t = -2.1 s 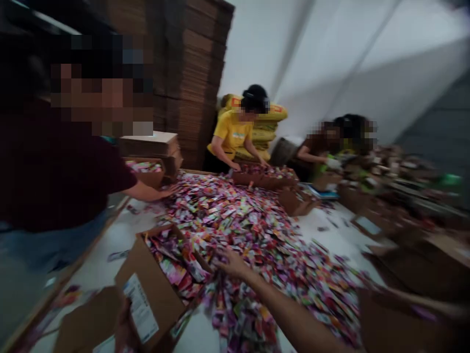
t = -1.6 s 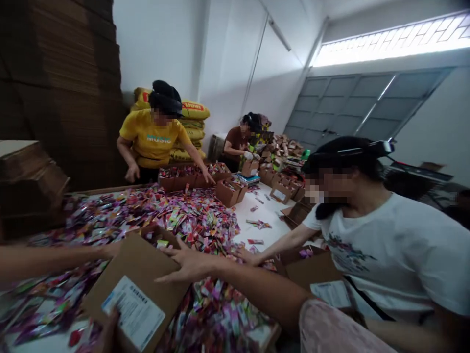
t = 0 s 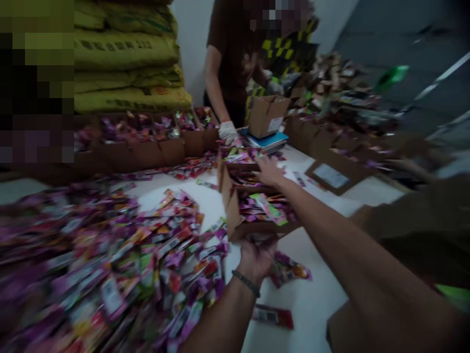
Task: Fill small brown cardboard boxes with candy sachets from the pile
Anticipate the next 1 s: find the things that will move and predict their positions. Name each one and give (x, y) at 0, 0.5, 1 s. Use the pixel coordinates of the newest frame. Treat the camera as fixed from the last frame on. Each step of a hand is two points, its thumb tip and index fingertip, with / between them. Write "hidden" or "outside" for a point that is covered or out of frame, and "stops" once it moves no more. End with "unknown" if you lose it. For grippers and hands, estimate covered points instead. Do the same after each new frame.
small cardboard box filled with sachets: (261, 214) (199, 260) (199, 260)
right hand: (257, 170)/(258, 159) outside unknown

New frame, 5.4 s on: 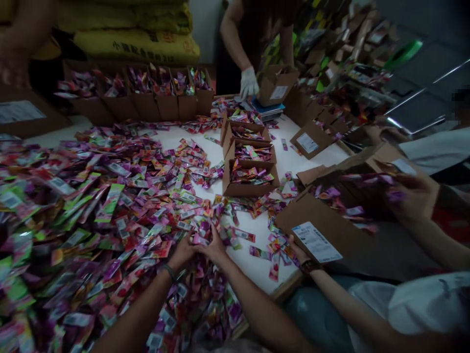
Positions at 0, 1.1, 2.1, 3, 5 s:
handful of candy sachets: (201, 232) (250, 180) hidden hidden hidden
left hand: (207, 247)/(204, 234) (248, 184)/(250, 173) (237, 186)/(236, 159) (116, 286)/(120, 272) unknown

